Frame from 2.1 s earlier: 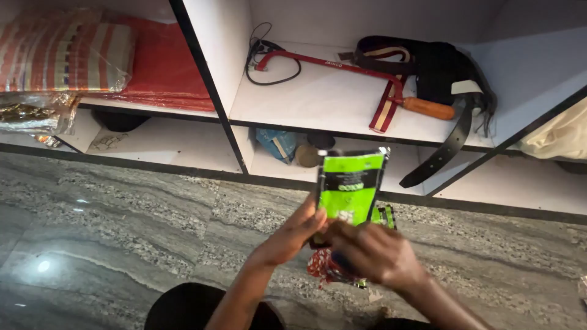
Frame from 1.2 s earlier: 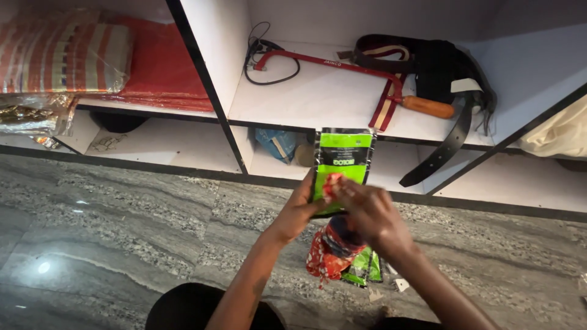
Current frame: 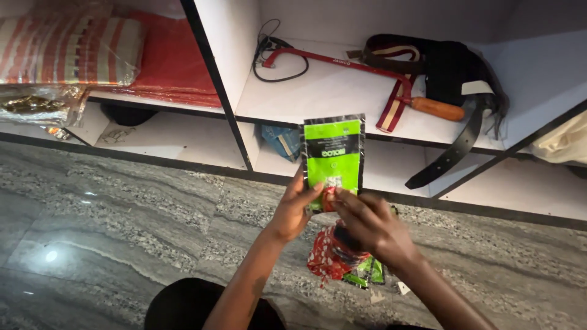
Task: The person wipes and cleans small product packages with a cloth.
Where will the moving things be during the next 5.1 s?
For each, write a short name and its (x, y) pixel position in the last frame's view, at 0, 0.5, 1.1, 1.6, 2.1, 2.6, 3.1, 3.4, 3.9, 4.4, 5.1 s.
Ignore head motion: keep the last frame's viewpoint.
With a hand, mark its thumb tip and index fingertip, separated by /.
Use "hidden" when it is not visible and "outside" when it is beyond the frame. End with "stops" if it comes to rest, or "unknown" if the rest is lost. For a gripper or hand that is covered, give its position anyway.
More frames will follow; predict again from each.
green and black foil packet: (334, 163) (345, 175) (361, 188) (361, 188) (347, 176) (346, 172) (343, 169) (332, 164) (336, 165) (345, 172) (356, 182)
left hand: (321, 186)/(319, 154) (321, 187)/(332, 168) (338, 197)/(351, 182) (336, 197)/(347, 178) (317, 183)/(332, 166) (311, 181)/(340, 173) (299, 181)/(325, 167) (287, 176)/(321, 158) (303, 185)/(326, 162) (298, 182)/(329, 167) (309, 189)/(332, 171)
right hand: (350, 232)/(331, 210) (361, 208)/(355, 182) (368, 202)/(363, 173) (370, 198)/(366, 170) (370, 197)/(365, 170) (349, 209)/(330, 189) (335, 228)/(322, 214) (354, 221)/(341, 198) (354, 219)/(336, 194) (344, 225)/(322, 207) (337, 231)/(325, 197)

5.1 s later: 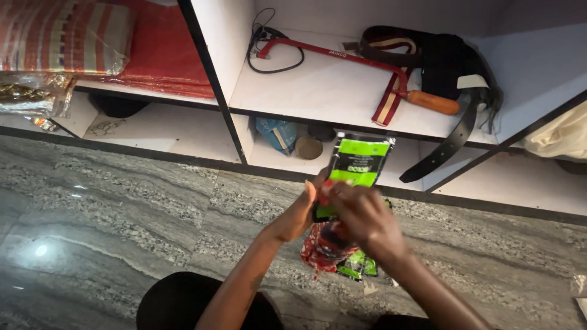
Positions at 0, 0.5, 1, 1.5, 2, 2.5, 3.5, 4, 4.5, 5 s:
green and black foil packet: (353, 177) (332, 162) (337, 166) (350, 176) (360, 187) (363, 190) (354, 177) (347, 171) (341, 166) (341, 166)
red patterned cloth: (330, 241) (327, 241) (338, 235) (345, 235) (346, 239) (341, 242) (347, 233) (342, 235) (336, 238) (333, 238)
left hand: (307, 184)/(329, 165) (282, 173)/(314, 150) (324, 202)/(318, 154) (334, 212)/(336, 166) (341, 219)/(348, 177) (342, 218)/(353, 182) (339, 211)/(339, 169) (333, 207)/(329, 162) (327, 205)/(321, 156) (323, 206)/(319, 156)
right hand: (333, 226)/(322, 192) (332, 223)/(320, 202) (344, 206)/(340, 184) (366, 188)/(366, 169) (364, 179)/(366, 172) (360, 201)/(348, 182) (388, 171)/(384, 158) (369, 189)/(363, 171) (349, 217)/(341, 201) (349, 221)/(332, 209)

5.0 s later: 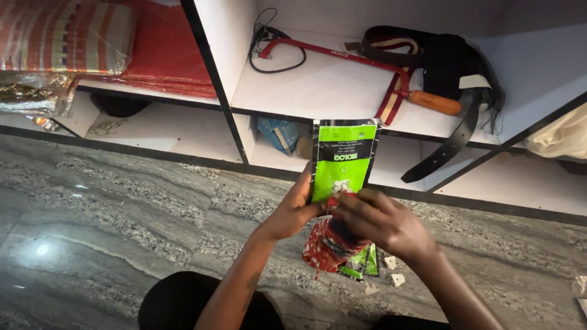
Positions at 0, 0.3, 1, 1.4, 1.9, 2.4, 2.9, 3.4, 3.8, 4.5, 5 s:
green and black foil packet: (343, 166) (355, 174) (345, 166) (338, 162) (328, 156) (331, 157) (344, 167) (351, 173) (341, 170) (343, 169) (352, 181)
red patterned cloth: (335, 238) (339, 239) (339, 234) (340, 233) (341, 230) (338, 235) (329, 241) (334, 239) (342, 234) (380, 265) (361, 256)
left hand: (325, 206)/(321, 156) (333, 216)/(343, 167) (331, 214)/(333, 161) (324, 211)/(327, 160) (313, 212)/(311, 153) (317, 210)/(315, 157) (329, 216)/(328, 161) (336, 221)/(342, 171) (326, 217)/(328, 162) (321, 222)/(325, 164) (326, 230)/(339, 176)
right hand: (350, 221)/(334, 209) (361, 214)/(346, 194) (350, 212)/(349, 186) (345, 210)/(346, 183) (354, 204)/(354, 180) (351, 212)/(338, 194) (338, 225)/(324, 208) (343, 221)/(332, 198) (355, 212)/(348, 196) (408, 196)/(406, 187) (382, 183)/(381, 173)

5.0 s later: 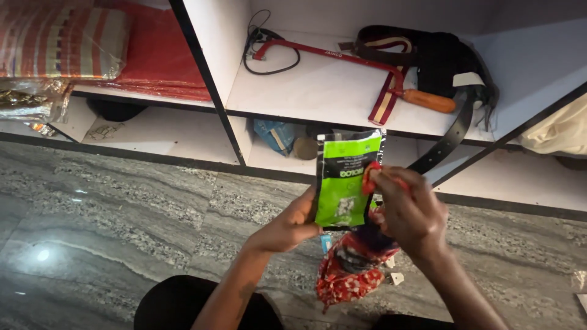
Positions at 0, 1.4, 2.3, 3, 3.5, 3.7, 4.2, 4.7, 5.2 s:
green and black foil packet: (348, 181) (334, 167) (342, 172) (353, 179) (342, 170) (351, 176) (354, 179) (341, 171) (337, 166)
left hand: (323, 231)/(335, 176) (313, 219)/(312, 157) (322, 221)/(322, 163) (331, 227)/(337, 171) (327, 215)/(326, 164) (328, 224)/(339, 172) (327, 226)/(341, 175) (319, 224)/(321, 161) (320, 219)/(320, 163)
right hand: (377, 183)/(375, 172) (369, 225)/(340, 201) (362, 223)/(353, 209) (350, 228)/(347, 215) (339, 229)/(327, 208) (358, 210)/(348, 183) (355, 213)/(335, 197) (364, 214)/(344, 194) (356, 216)/(337, 204)

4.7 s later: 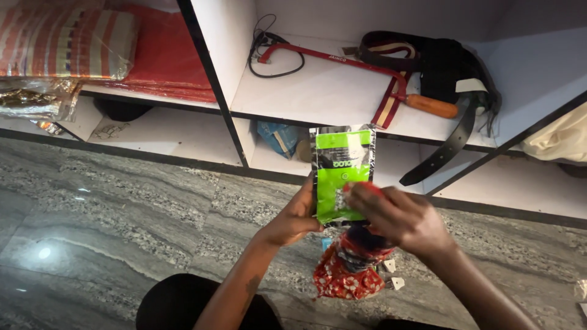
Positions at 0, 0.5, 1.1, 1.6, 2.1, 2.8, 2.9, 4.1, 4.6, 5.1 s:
green and black foil packet: (343, 175) (340, 170) (358, 187) (361, 191) (355, 185) (344, 177) (344, 177) (333, 167) (348, 177) (322, 162)
left hand: (320, 228)/(324, 164) (321, 222)/(322, 167) (331, 233)/(341, 181) (331, 236)/(347, 183) (322, 232)/(341, 183) (318, 227)/(329, 171) (317, 225)/(327, 170) (317, 220)/(317, 163) (325, 227)/(336, 175) (308, 223)/(299, 154)
right hand: (365, 218)/(346, 198) (357, 220)/(339, 208) (362, 204)/(338, 199) (384, 176)/(370, 162) (372, 192)/(361, 176) (352, 212)/(344, 193) (364, 203)/(355, 182) (351, 207)/(341, 191) (354, 204)/(342, 187) (353, 224)/(343, 198)

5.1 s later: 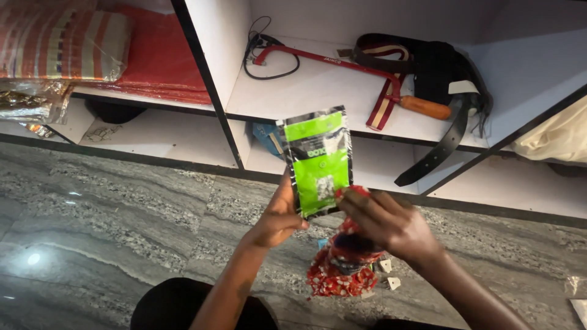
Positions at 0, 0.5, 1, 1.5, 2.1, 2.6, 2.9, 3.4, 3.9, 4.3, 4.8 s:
green and black foil packet: (318, 163) (327, 171) (348, 190) (361, 197) (346, 182) (328, 168) (321, 167) (335, 177) (345, 172) (345, 166) (325, 153)
left hand: (305, 224)/(295, 155) (319, 206)/(307, 156) (336, 215)/(333, 176) (344, 224)/(350, 192) (324, 229)/(328, 171) (321, 201)/(312, 155) (312, 190)/(308, 158) (326, 187)/(324, 153) (321, 187)/(331, 178) (320, 190)/(330, 173) (301, 178)/(315, 165)
right hand: (349, 225)/(339, 199) (359, 210)/(350, 188) (380, 179)/(372, 162) (374, 196)/(364, 172) (342, 223)/(330, 210) (345, 220)/(328, 212) (368, 187)/(361, 179) (352, 206)/(344, 200) (352, 209)/(345, 184) (347, 212)/(338, 190) (350, 208)/(338, 189)

